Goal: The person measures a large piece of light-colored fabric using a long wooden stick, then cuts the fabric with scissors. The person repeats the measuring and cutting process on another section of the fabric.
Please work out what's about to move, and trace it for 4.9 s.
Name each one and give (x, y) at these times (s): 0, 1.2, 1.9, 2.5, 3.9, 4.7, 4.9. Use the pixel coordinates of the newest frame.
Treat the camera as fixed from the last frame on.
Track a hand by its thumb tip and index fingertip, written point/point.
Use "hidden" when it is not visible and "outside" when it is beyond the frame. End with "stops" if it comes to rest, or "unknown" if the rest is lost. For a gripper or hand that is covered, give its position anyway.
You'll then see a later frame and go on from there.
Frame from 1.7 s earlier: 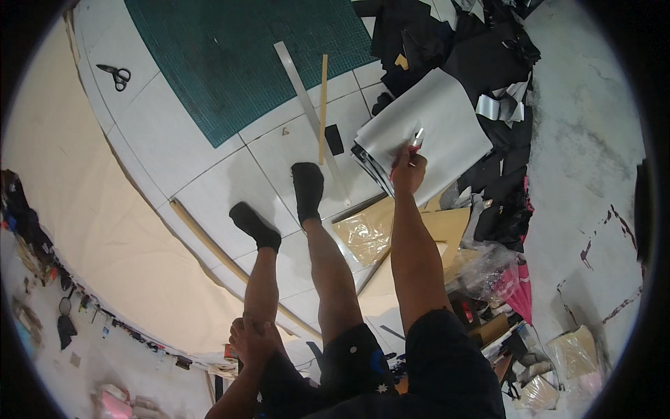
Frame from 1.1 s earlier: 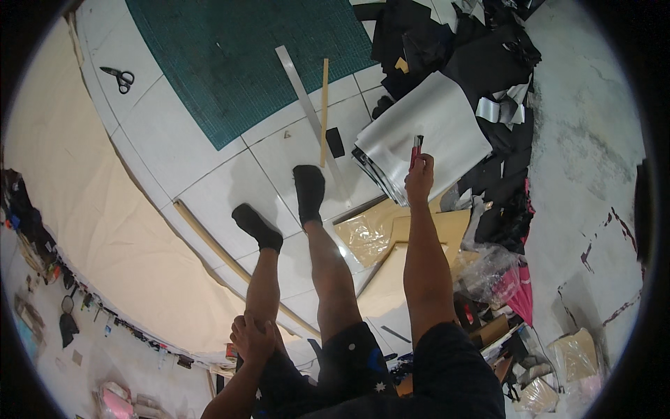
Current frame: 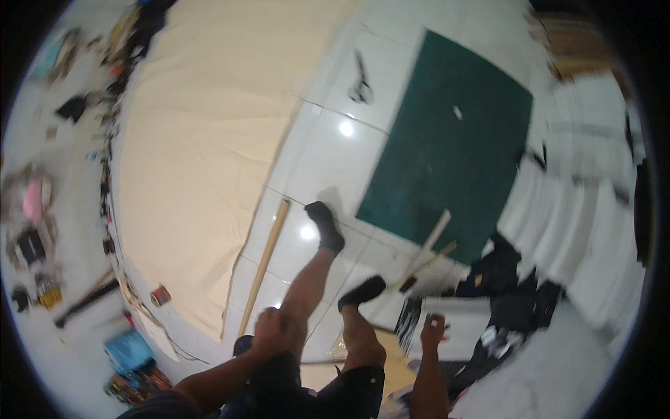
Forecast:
large cream fabric sheet: (204, 126) (204, 126) (188, 137) (184, 151) (216, 132) (210, 124) (200, 135)
left hand: (296, 324)/(286, 316) (279, 230)/(279, 235) (262, 229)/(270, 228) (209, 235)/(216, 235) (249, 219)/(254, 222) (250, 239)/(257, 241) (250, 243)/(258, 243)
right hand: (431, 318)/(433, 319) (337, 58)/(348, 56) (326, 47)/(328, 52) (213, 1)/(218, 1) (320, 38)/(328, 41) (333, 37)/(338, 39) (324, 40)/(328, 35)

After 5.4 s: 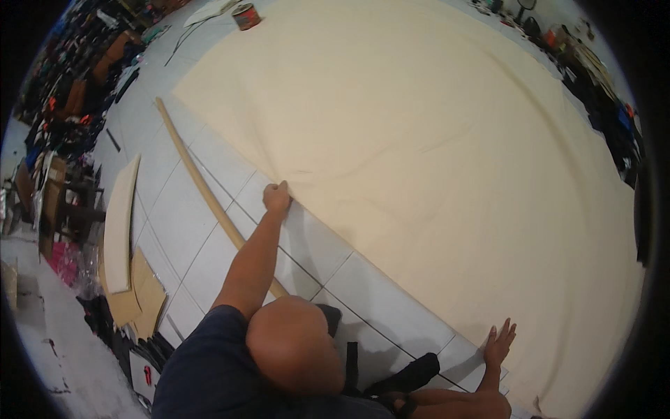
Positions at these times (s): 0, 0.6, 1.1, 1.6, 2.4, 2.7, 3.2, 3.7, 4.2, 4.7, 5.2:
large cream fabric sheet: (440, 147) (460, 148) stops
long wooden stick: (218, 213) (217, 218) (268, 173) (341, 171) (268, 143) (231, 158) (403, 134) (441, 220) (522, 268) (521, 271) (529, 230)
left hand: (286, 183)/(283, 189) (236, 220)/(224, 225) (372, 280)/(367, 250) (252, 222)/(238, 217) (253, 226)/(239, 221) (254, 226)/(240, 220) (250, 221)/(236, 215) (321, 209)/(310, 183) (323, 210)/(312, 182) (342, 216)/(337, 184) (344, 223)/(338, 190)
right hand: (495, 329)/(510, 320) (505, 297)/(511, 280) (324, 209)/(338, 181) (368, 209)/(381, 187) (291, 173)/(300, 151) (250, 175)/(255, 154) (433, 186)/(441, 159) (461, 271)/(471, 253) (495, 315)/(508, 298) (441, 326)/(449, 307) (491, 317)/(514, 309)

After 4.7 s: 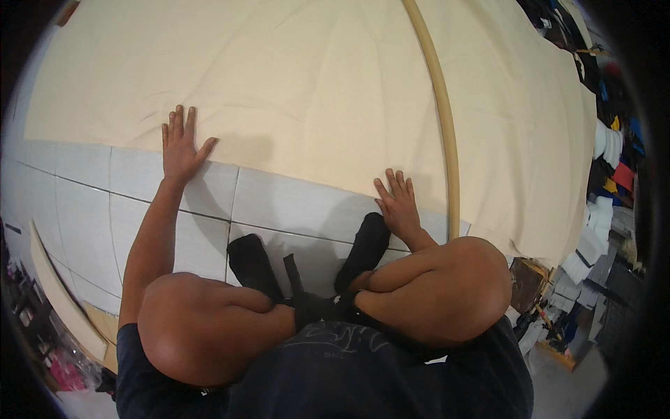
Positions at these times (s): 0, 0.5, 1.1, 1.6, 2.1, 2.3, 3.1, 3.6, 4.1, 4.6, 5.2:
long wooden stick: (446, 120) (441, 76) (305, 65) (444, 26) (445, 51) (487, 62) (305, 112) (453, 77) (357, 33) (400, 14) (392, 19)
left hand: (213, 136)/(192, 106) (219, 141)/(196, 111) (186, 107)/(161, 90) unknown
right hand: (377, 201)/(377, 179) (428, 174)/(451, 161) (366, 114)/(364, 90) (453, 57)/(459, 49) (466, 110)/(473, 100) (487, 93)/(494, 90) (362, 150)/(357, 127) (448, 158)/(459, 147) (385, 93)/(389, 70) (404, 37)/(411, 23) (406, 52)/(416, 35)

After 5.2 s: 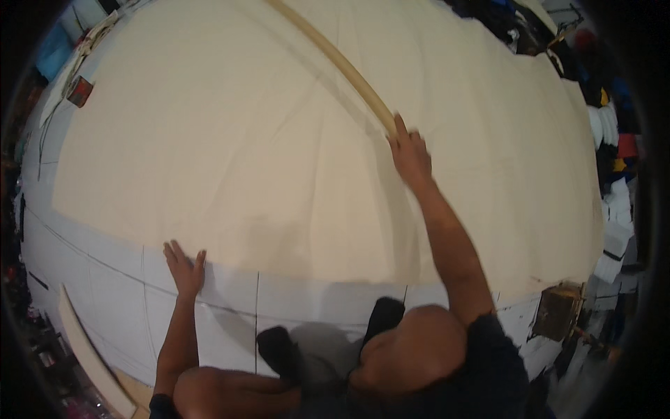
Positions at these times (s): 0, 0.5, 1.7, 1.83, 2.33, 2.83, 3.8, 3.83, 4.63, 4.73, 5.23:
long wooden stick: (375, 103) (282, 127) (303, 313) (303, 313) (303, 313) (282, 313) (319, 101) (302, 101) (315, 68) (338, 70) (315, 110)
left hand: (200, 254)/(172, 241) (160, 276)/(151, 272) (213, 230)/(190, 211) (210, 234)/(187, 215) (221, 240)/(194, 221) (158, 313)/(151, 329) (191, 218)/(174, 211) (184, 214)/(169, 208) unknown
right hand: (392, 137)/(397, 116) (319, 136)/(317, 121) (450, 187)/(462, 176) (452, 190)/(465, 181) (434, 202)/(446, 190) (363, 316)/(351, 301) (356, 163)/(358, 137) (347, 159)/(346, 132) (325, 96)/(330, 79) (348, 104)/(355, 87) (348, 152)/(347, 129)

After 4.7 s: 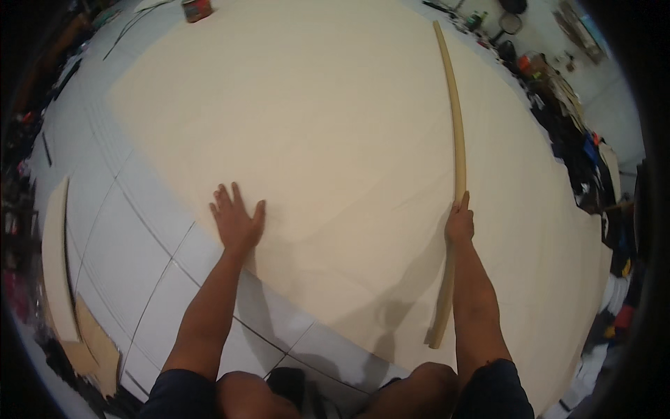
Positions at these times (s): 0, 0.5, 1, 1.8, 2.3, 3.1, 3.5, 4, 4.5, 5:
long wooden stick: (461, 168) (423, 190) (515, 259) (466, 216) (498, 256) (504, 280) (498, 250) (266, 235) (305, 155) (231, 191)
left hand: (261, 205)/(232, 185) (271, 223)/(253, 194) (285, 280)/(268, 248) (283, 285)/(264, 245) (284, 288)/(266, 244) (285, 289)/(274, 249) (261, 273)/(234, 245) (229, 276)/(216, 263) (212, 273)/(190, 264) (203, 268)/(184, 262)
right hand: (456, 206)/(467, 193) (437, 250)/(447, 230) (497, 295)/(507, 289) (467, 250)/(476, 237) (487, 289)/(498, 278) (467, 357)/(480, 348) (465, 333)/(477, 321) (349, 319)/(342, 299) (341, 216)/(344, 187) (278, 242)/(271, 213)

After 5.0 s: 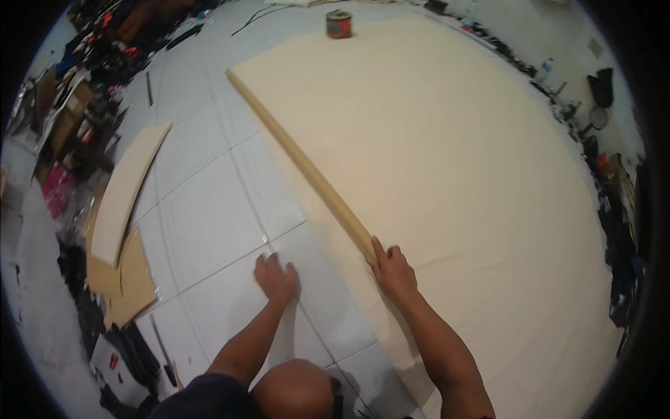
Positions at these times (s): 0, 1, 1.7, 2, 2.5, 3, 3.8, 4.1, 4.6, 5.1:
long wooden stick: (337, 206) (485, 145) (487, 118) (479, 85) (510, 149) (497, 167) (498, 216) (530, 284) (546, 345) (524, 292)
left hand: (290, 262)/(274, 249) (429, 215)/(409, 192) (428, 225)/(407, 202) (427, 225)/(407, 201) (427, 226)/(407, 202) (424, 221)/(405, 198) (417, 214)/(400, 186) (351, 244)/(341, 214) (219, 326)/(212, 316) (260, 362)/(260, 344)
right hand: (374, 265)/(377, 239) (507, 192)/(510, 181) (505, 147)/(508, 138) (485, 98)/(488, 95) (528, 197)/(534, 185) (519, 222)/(525, 209) (504, 281)/(514, 268) (498, 346)/(512, 340) (519, 368)/(524, 367) (496, 347)/(511, 339)

